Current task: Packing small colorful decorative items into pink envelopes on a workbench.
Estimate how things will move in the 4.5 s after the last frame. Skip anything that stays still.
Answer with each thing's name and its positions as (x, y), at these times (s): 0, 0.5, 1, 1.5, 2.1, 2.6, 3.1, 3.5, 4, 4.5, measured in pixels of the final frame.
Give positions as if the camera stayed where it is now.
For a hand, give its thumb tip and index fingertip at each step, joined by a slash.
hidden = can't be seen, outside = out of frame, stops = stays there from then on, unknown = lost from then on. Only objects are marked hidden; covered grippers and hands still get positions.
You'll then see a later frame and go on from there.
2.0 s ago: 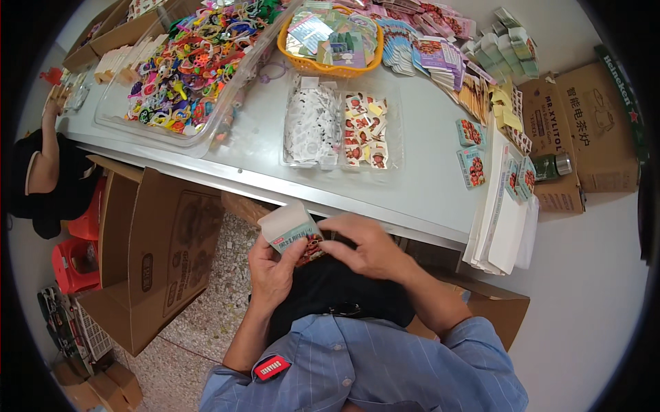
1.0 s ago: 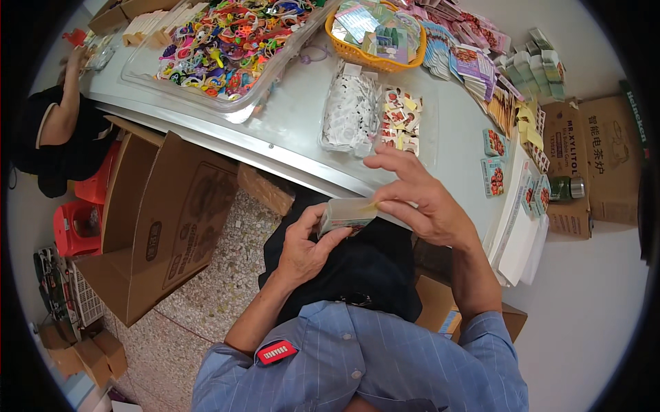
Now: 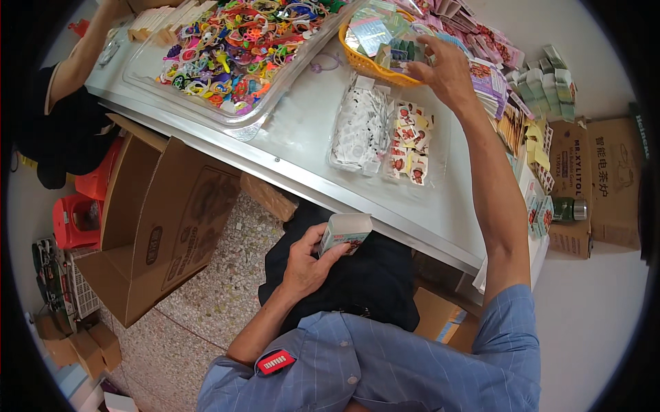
teal printed small box: (345, 234) (335, 226) (344, 229) (347, 239) (347, 237) (347, 236) (357, 238) (357, 240) (352, 234) (351, 236)
purple picture card: (405, 54) (431, 98) (389, 171) (378, 218) (362, 211) (361, 208) (380, 217) (373, 221) (357, 225) hidden
green picture card: hidden hidden (402, 205) (412, 232) (412, 243) (440, 114) (434, 123) stops
left hand: (344, 248)/(339, 227) (334, 238)/(328, 215) (342, 241)/(337, 216) (348, 250)/(344, 224) (346, 244)/(343, 222) (346, 242)/(343, 220) (356, 246)/(353, 224) (353, 250)/(352, 227) (348, 244)/(346, 223) (348, 248)/(344, 227)
right hand: (412, 65)/(420, 39) (461, 95)/(460, 95) (423, 168)/(424, 173) (396, 211)/(415, 202) (402, 228)/(410, 210) (458, 101)/(460, 100) (393, 204)/(393, 185) (394, 211)/(394, 211) (399, 187)/(401, 174) (373, 151)/(376, 135)

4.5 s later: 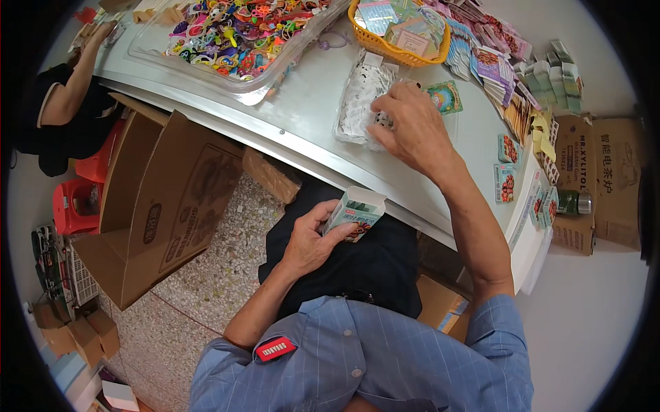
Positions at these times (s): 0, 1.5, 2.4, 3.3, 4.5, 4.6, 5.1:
teal printed small box: (356, 214) (352, 212) (350, 195) (316, 188) (297, 172) (294, 171) (324, 179)
small white packet: hidden (390, 93) (369, 179) hidden hidden hidden hidden
small blue and orange toy: hidden hidden hidden hidden (266, 36) (268, 23) (329, 160)
left hand: (352, 226)/(349, 205) (349, 223)/(345, 203) (347, 211)/(342, 183) (315, 203)/(307, 182) (295, 187)/(288, 165) (293, 186)/(285, 164) (328, 196)/(320, 171)
right hand: (380, 126)/(384, 111) (404, 85)/(400, 82) (387, 178)/(388, 172) (262, 68)/(254, 66) (274, 47)/(271, 39) (272, 36)/(273, 25) (347, 172)/(343, 156)

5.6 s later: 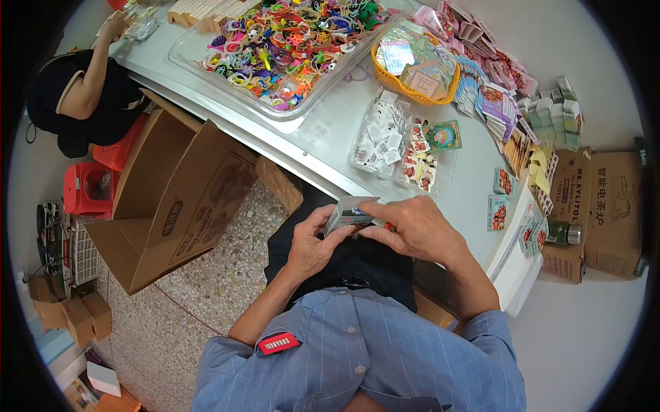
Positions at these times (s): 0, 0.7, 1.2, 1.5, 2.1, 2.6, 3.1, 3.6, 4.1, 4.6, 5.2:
teal printed small box: (351, 215) (348, 215) (348, 220) (352, 219) (353, 223) (337, 232) (322, 240) (319, 240) (318, 240) (320, 242) (323, 243)
small blue and orange toy: (363, 213) (359, 212) (357, 219) (362, 217) (352, 227) (346, 233) hidden hidden hidden hidden hidden
left hand: (348, 229)/(345, 207) (346, 234)/(342, 212) (347, 234)/(342, 213) (348, 233)/(344, 212) (354, 236)/(353, 217) (330, 243)/(331, 226) (311, 230)/(318, 228) (310, 234)/(311, 224) (308, 233)/(312, 225) (312, 240)/(314, 227) (318, 238)/(319, 225)
right hand: (368, 231)/(367, 217) (372, 216)/(367, 207) (368, 227)/(364, 216) (372, 223)/(371, 206) (371, 226)/(364, 210) (360, 228)/(350, 222) (337, 232)/(330, 225) (331, 232)/(324, 224) stops

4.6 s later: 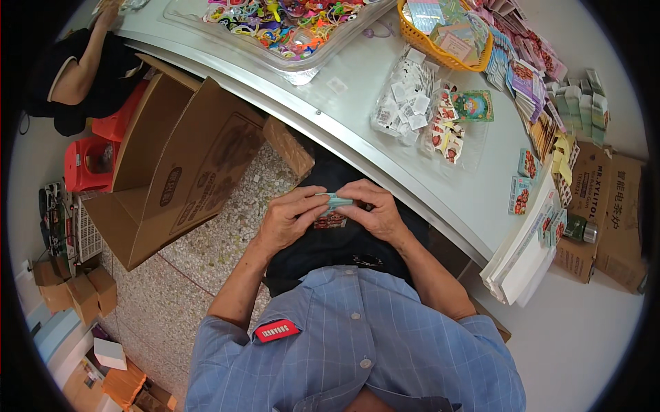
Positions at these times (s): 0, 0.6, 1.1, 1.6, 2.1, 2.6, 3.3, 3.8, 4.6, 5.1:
teal printed small box: (331, 211) (334, 213) (335, 211) (341, 206) (471, 189) (526, 198) (526, 198) hidden hidden hidden
teal printed small box: (528, 163) (528, 163) (528, 163) (528, 163) (528, 163) (528, 163) (553, 156) (527, 190) (535, 195) (542, 199)
left hand: (322, 209)/(325, 195) (329, 207)/(330, 193) (326, 205)/(326, 187) (326, 206)/(325, 189) (372, 205)/(368, 177) (349, 199)/(346, 189) (347, 194)/(345, 189) (349, 194)/(349, 191) (351, 190)/(359, 189) unknown
right hand: (342, 211)/(338, 195) (343, 205)/(336, 194) (344, 204)/(335, 191) (347, 208)/(350, 179) (456, 219)/(484, 201) (533, 186)/(544, 174) (544, 166)/(553, 162) (519, 198)/(536, 196) (510, 133)/(515, 131) (478, 156)/(482, 153)

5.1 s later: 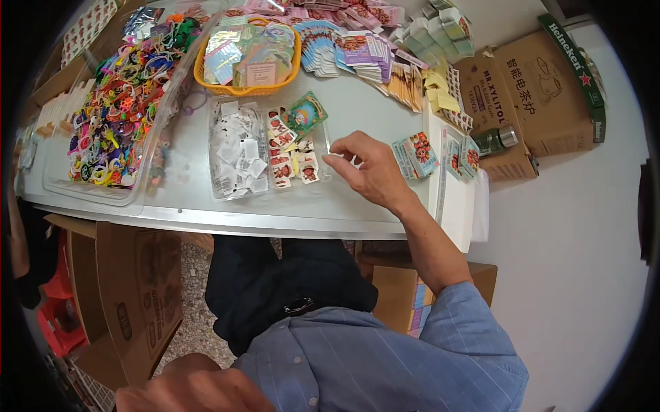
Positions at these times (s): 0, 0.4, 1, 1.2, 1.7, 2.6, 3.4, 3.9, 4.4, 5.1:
teal printed small box: (418, 152) (418, 152) (418, 152) (418, 152) (418, 152) (417, 147) (422, 149) (412, 137) (394, 144) (390, 149)
teal printed small box: (411, 162) (411, 162) (411, 162) (411, 162) (411, 162) (417, 171) (415, 174) (404, 151) (389, 123) (385, 126)
stack of teal printed boxes: (462, 158) (462, 158) (462, 158) (462, 158) (462, 158) (456, 155) (452, 144) (457, 149) (442, 165) (390, 173)
right hand: (331, 160)/(335, 153) (342, 180)/(345, 176) (419, 147)/(436, 126) (398, 167)/(415, 127) (438, 131)/(449, 125) (461, 149)/(458, 164) (449, 149)/(448, 146) (456, 154)/(455, 142) (435, 192)/(441, 153) (385, 197)/(402, 148)

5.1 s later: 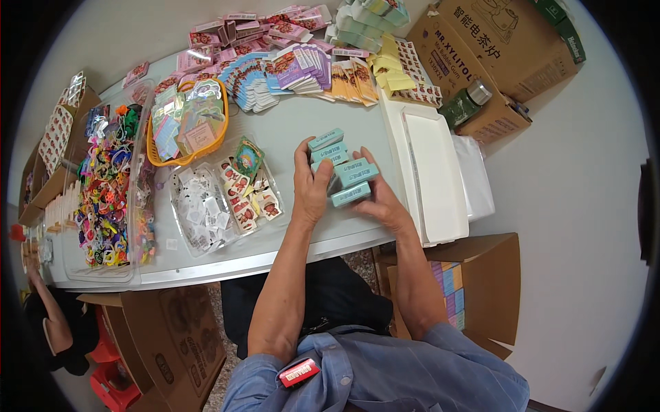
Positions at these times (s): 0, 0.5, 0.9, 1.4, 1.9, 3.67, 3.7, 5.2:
teal printed small box: (329, 152) (328, 156) (330, 148) (335, 148) (333, 148) (330, 147) (330, 147) (441, 118)
teal printed small box: (334, 162) (339, 165) (336, 158) (340, 158) (338, 158) (335, 160) (335, 160) (439, 119)
teal printed small box: (326, 139) (325, 143) (320, 130) (326, 131) (321, 134) (325, 134) (325, 134) (449, 117)
stack of teal printed boxes: (354, 180) (346, 190) (340, 184) (344, 185) (344, 185) (337, 188) (337, 189) (422, 122)
left hand: (330, 161)/(315, 138) (331, 159)/(313, 146) (329, 143)/(305, 141) (332, 145)/(310, 138) (330, 145)/(301, 132) (318, 138)/(305, 131) (321, 143)/(301, 131) (422, 137)/(413, 113)
right hand: (354, 207)/(362, 150) (335, 217)/(345, 155) (328, 214)/(343, 155) (341, 126)/(333, 107) (334, 139)/(328, 129) (341, 133)/(325, 134) (341, 134)/(326, 135) (454, 110)/(445, 117)

